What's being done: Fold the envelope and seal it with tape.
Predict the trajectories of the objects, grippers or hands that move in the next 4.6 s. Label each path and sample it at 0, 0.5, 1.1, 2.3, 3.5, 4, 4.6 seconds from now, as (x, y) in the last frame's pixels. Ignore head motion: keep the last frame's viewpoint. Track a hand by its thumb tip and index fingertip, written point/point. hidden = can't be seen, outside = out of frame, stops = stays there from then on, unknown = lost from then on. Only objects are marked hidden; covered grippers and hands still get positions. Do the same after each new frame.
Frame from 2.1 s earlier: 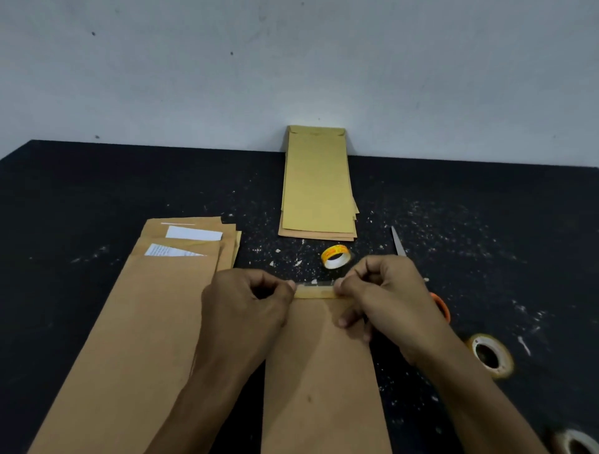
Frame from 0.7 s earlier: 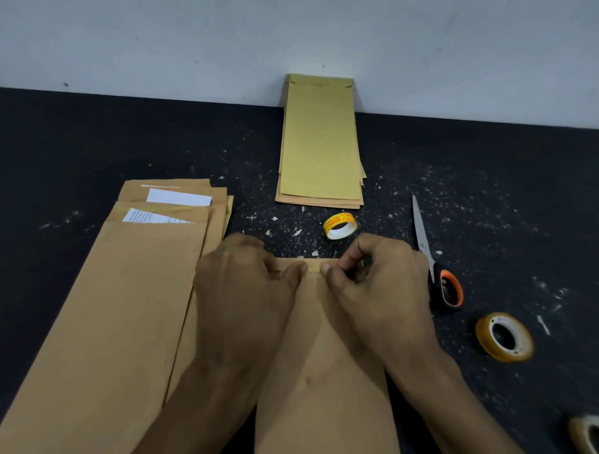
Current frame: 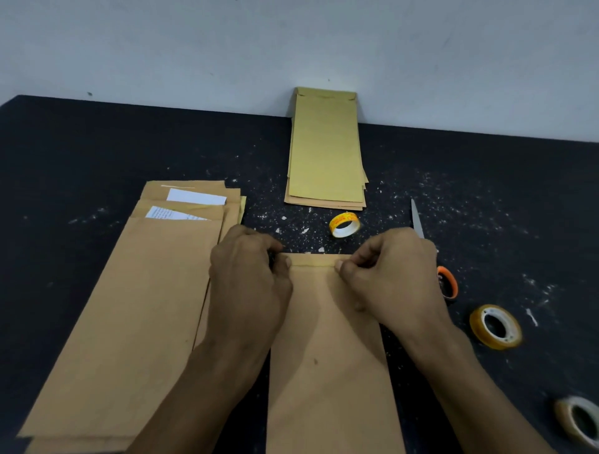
brown paper envelope: (331, 358) (341, 390) hidden (343, 93) (261, 25) stops
brown paper envelope: (133, 309) (133, 309) (133, 309) (133, 309) (135, 322) (92, 316) hidden
clear tape strip: (314, 265) (322, 266) (323, 190) (331, 86) hidden hidden hidden
left hand: (281, 257)/(283, 247) (280, 254)/(291, 245) (277, 176)/(283, 176) (304, 133)/(299, 118) (204, 248)/(127, 202) (140, 216)/(114, 200) (184, 146)/(184, 108)
right hand: (340, 259)/(346, 272) (365, 267)/(368, 264) (355, 256)/(351, 236) (337, 148)/(354, 150) (252, 220)/(248, 209) (258, 226)/(252, 215) (230, 178)/(227, 129)

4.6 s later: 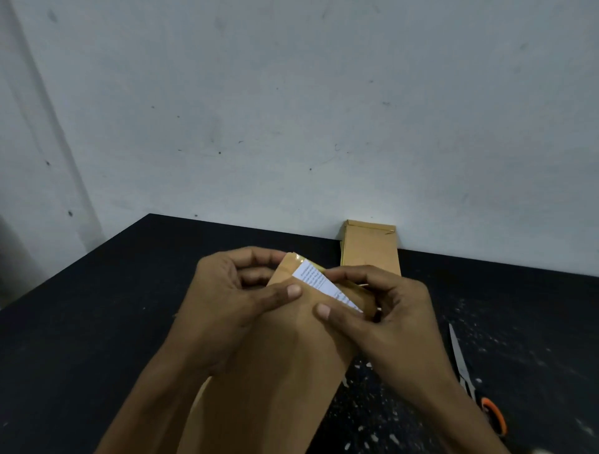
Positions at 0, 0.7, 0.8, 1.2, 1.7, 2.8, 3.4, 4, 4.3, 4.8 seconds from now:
brown paper envelope: (276, 379) (306, 390) (308, 390) (355, 375) (395, 429) outside (378, 452) (379, 444) (377, 444) outside
small yellow tape roll: (393, 341) (393, 341) (393, 341) (393, 341) (393, 341) (393, 341) (391, 343) (387, 340) (373, 338) (384, 364)
left hand: (298, 289)/(295, 262) (335, 275)/(343, 281) (337, 277)/(347, 281) (320, 267)/(331, 271) (353, 353)/(366, 347) (381, 339)/(379, 333) (409, 336)/(398, 334) (403, 325)/(411, 339) (379, 316)/(398, 324) (385, 346)/(395, 333)
right hand: (319, 309)/(322, 279) (330, 336)/(352, 319) (329, 333)/(355, 323) (387, 312)/(400, 273) (423, 370)/(407, 357) (409, 389)/(395, 377) (409, 388)/(395, 384) (412, 387)/(391, 377) (409, 388)/(394, 377) (385, 380)/(375, 364)

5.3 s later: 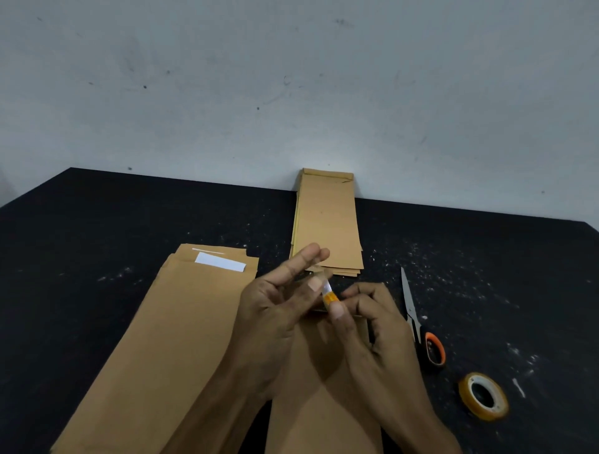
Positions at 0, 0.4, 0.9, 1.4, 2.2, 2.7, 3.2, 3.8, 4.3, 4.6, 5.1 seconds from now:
small yellow tape roll: (329, 298) (333, 309) (320, 310) (324, 312) (336, 369) (342, 362) (269, 331) (261, 368) (264, 367) (274, 342) (323, 331)
orange and black scissors: (415, 323) (415, 323) (415, 323) (415, 323) (422, 338) (420, 310) (376, 357) (363, 375) (360, 375) (374, 336) (398, 312)
clear tape strip: hidden hidden hidden hidden hidden hidden hidden hidden hidden (294, 257) (324, 235)
left hand: (321, 286)/(318, 245) (329, 297)/(319, 241) (320, 294)/(309, 241) (323, 301)/(287, 223) (335, 342)/(343, 260) (341, 332)/(345, 246) (275, 306)/(293, 216) (275, 341)/(321, 268) (277, 340)/(319, 267) (280, 315)/(309, 232) (323, 304)/(335, 209)
right hand: (335, 300)/(321, 316) (328, 309)/(326, 324) (327, 311)/(316, 329) (329, 309)/(313, 318) (394, 342)/(424, 334) (415, 325)/(405, 309) (383, 395)/(359, 365) (371, 422)/(349, 384) (369, 421)/(347, 383) (373, 376)/(368, 343) (386, 319)/(409, 311)

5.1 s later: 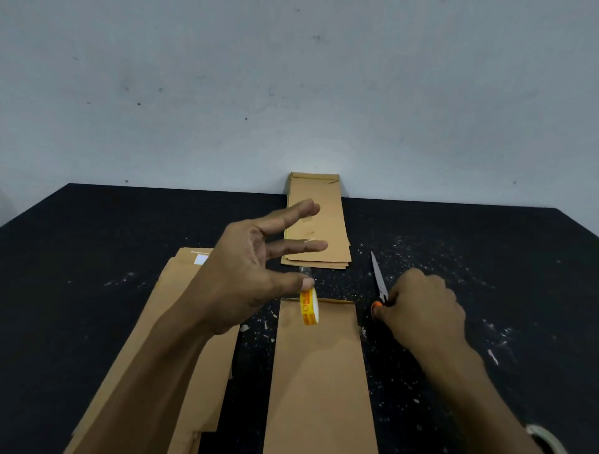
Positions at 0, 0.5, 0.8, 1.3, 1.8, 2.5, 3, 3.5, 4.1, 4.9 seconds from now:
small yellow tape roll: (309, 306) (325, 323) (330, 277) (331, 270) (323, 277) (328, 277) stops
clear tape strip: (309, 227) (333, 241) (307, 211) hidden hidden hidden (322, 217) (328, 217) (324, 221) (309, 274)
left hand: (311, 288)/(317, 204) (337, 298)/(344, 217) (339, 256)/(306, 185) (345, 277)/(317, 248) (332, 276)/(320, 276) (325, 241)/(321, 220) (279, 192)/(308, 181) (294, 193)/(317, 182) (314, 239)/(315, 193) (297, 275)/(305, 288)
right hand: (372, 304)/(393, 295) (332, 287)/(321, 297) (338, 250)/(331, 248) (340, 252)/(338, 252) (333, 270)/(330, 268) (347, 265)/(347, 255) (328, 229)/(325, 236) (332, 230)/(335, 239) (358, 228)/(354, 231) (354, 268)/(352, 274)

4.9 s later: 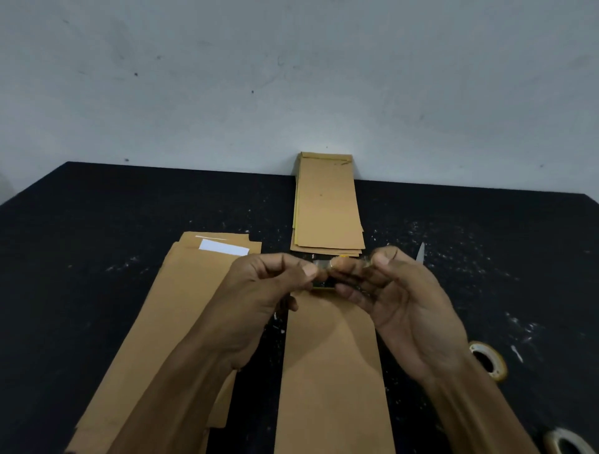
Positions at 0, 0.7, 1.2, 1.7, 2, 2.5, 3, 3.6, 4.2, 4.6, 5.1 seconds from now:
brown paper envelope: (333, 376) (334, 386) (334, 393) (335, 395) (335, 396) (334, 392) (339, 398) (338, 398) (335, 402) (335, 347) (342, 242)
clear tape strip: (325, 265) (335, 292) (335, 300) (333, 302) (332, 305) (328, 305) (330, 306) (334, 307) (334, 310) (325, 259) (348, 167)
left hand: (312, 266)/(319, 279) (310, 284)/(312, 299) (328, 285)/(314, 300) (323, 289)/(315, 300) (323, 293)/(310, 304) (314, 295)/(305, 286) (311, 296)/(308, 291) (311, 296)/(307, 292) (301, 296)/(308, 289) (288, 253)/(293, 249) (294, 210)/(296, 202)
right hand: (375, 260)/(373, 266) (358, 290)/(361, 299) (348, 289)/(358, 304) (347, 296)/(354, 306) (344, 299)/(353, 310) (344, 297)/(352, 307) (350, 296)/(361, 310) (360, 301)/(371, 310) (371, 309)/(372, 314) (362, 291)/(377, 288) (369, 258)/(366, 253)

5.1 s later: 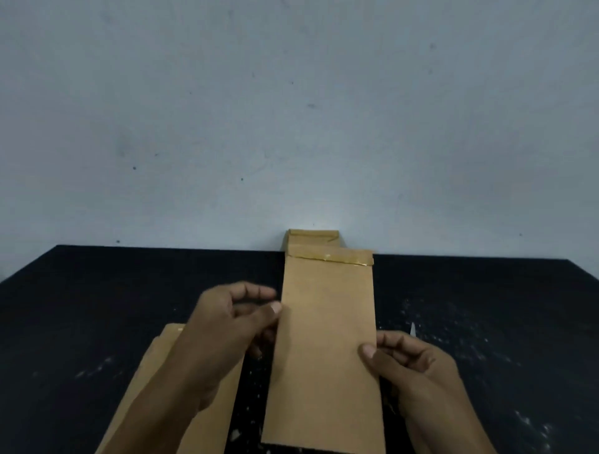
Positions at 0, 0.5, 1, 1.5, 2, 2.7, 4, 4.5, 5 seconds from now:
brown paper envelope: (326, 346) (319, 277) (314, 270) stops
brown paper envelope: (154, 374) (154, 374) (154, 374) (154, 374) (197, 430) (219, 391) (236, 405) (304, 415) outside
clear tape strip: (329, 259) (315, 232) (315, 231) hidden hidden hidden hidden hidden hidden
left hand: (277, 306)/(280, 296) (288, 269)/(287, 265) (290, 265)/(288, 261) (249, 299)/(247, 295) (200, 398)/(162, 383) (178, 324)/(195, 321) (218, 295)/(240, 314) (265, 354)/(272, 335) (290, 408)/(304, 391)
right hand: (358, 354)/(354, 348) (342, 275)/(343, 275) (334, 268)/(343, 262) (283, 308)/(282, 313) (212, 380)/(230, 375) (248, 334)/(266, 287) (251, 386)/(260, 359) (332, 376)/(325, 326) (358, 406)/(349, 395)

